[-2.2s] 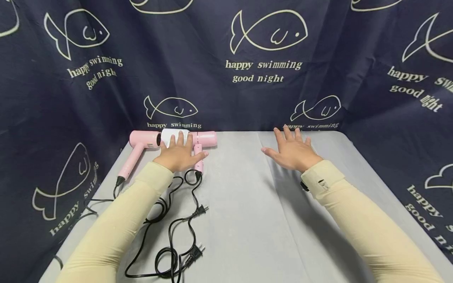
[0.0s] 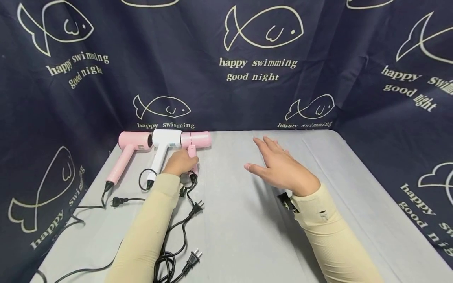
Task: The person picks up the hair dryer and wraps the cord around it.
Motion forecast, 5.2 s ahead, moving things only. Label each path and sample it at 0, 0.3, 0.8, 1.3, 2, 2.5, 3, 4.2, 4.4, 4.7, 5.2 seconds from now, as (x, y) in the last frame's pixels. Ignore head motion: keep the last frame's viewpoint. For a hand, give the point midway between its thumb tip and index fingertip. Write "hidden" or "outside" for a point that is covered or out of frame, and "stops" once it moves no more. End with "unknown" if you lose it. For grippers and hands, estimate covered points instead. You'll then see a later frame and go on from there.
pink hair dryer with black cord: (193, 145) (193, 144) (192, 121) (202, 113) (206, 117) (199, 127) (195, 134) (199, 136) (200, 138) (198, 139) (195, 136)
left hand: (197, 160) (199, 160) (203, 142) (218, 138) (221, 143) (183, 117) (192, 123) (196, 126) (199, 130) (200, 131) (196, 124)

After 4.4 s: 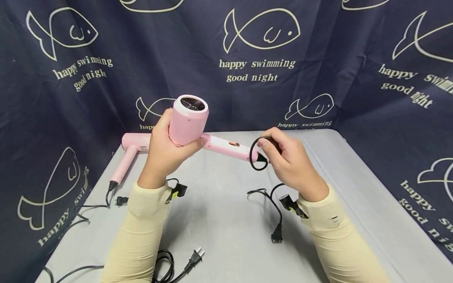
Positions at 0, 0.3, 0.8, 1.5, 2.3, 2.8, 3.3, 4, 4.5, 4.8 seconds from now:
pink hair dryer with black cord: (200, 135) (198, 136) (195, 134) (180, 121) (190, 128) (195, 135) (194, 137) (186, 131) (180, 123) (175, 120)
left hand: (199, 128) (199, 128) (196, 122) (179, 112) (189, 119) (193, 128) (195, 126) (187, 118) (180, 113) (175, 111)
right hand: (263, 144) (264, 145) (256, 149) (243, 164) (259, 152) (262, 149) (258, 149) (246, 156) (242, 161) (240, 166)

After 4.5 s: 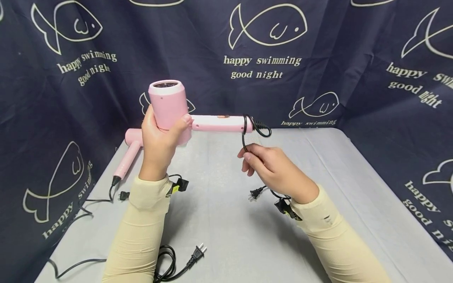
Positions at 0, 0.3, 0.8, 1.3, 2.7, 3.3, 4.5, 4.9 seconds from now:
pink hair dryer with black cord: (185, 119) (181, 117) (188, 118) (192, 122) (201, 135) (200, 132) (184, 117) (181, 117)
left hand: (185, 109) (181, 107) (188, 109) (192, 112) (202, 124) (201, 118) (182, 107) (179, 106)
right hand: (247, 159) (244, 164) (242, 167) (255, 162) (265, 146) (259, 158) (248, 164) (248, 167)

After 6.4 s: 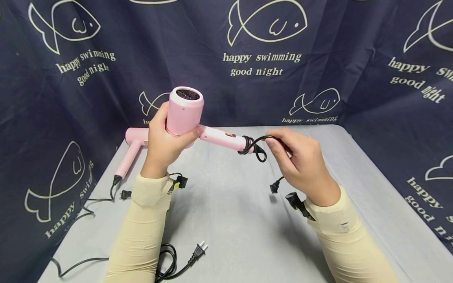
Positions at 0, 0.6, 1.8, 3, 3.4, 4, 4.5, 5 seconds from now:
pink hair dryer with black cord: (196, 128) (200, 136) (193, 132) (182, 119) (186, 119) (191, 124) (195, 126) (197, 131)
left hand: (196, 118) (199, 125) (193, 119) (182, 107) (185, 108) (190, 112) (194, 114) (197, 119)
right hand: (270, 141) (270, 138) (255, 156) (241, 170) (245, 170) (251, 165) (256, 159) (258, 155)

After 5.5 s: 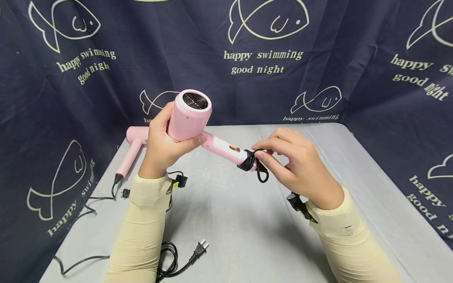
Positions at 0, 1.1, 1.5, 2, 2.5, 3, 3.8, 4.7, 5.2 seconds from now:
pink hair dryer with black cord: (200, 134) (199, 137) (199, 136) (195, 133) (194, 129) (192, 124) (194, 122) (197, 123) (199, 124)
left hand: (201, 123) (198, 124) (198, 123) (194, 120) (194, 114) (191, 110) (192, 108) (195, 111) (197, 112)
right hand: (260, 153) (257, 152) (254, 154) (249, 161) (240, 157) (243, 165) (243, 166) (248, 164) (253, 158)

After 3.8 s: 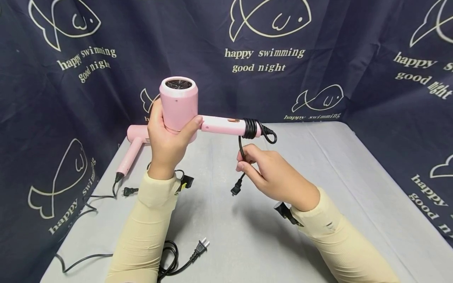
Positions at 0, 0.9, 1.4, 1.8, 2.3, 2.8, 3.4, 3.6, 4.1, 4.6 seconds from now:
pink hair dryer with black cord: (195, 120) (198, 121) (201, 123) (202, 125) (203, 130) (205, 133) (204, 138) (205, 139) (204, 138) (203, 135)
left hand: (193, 107) (196, 109) (198, 110) (202, 114) (207, 118) (208, 122) (209, 126) (208, 126) (206, 124) (203, 119)
right hand: (244, 165) (249, 163) (254, 157) (253, 154) (256, 154) (259, 154) (257, 160) (256, 160) (254, 157) (247, 161)

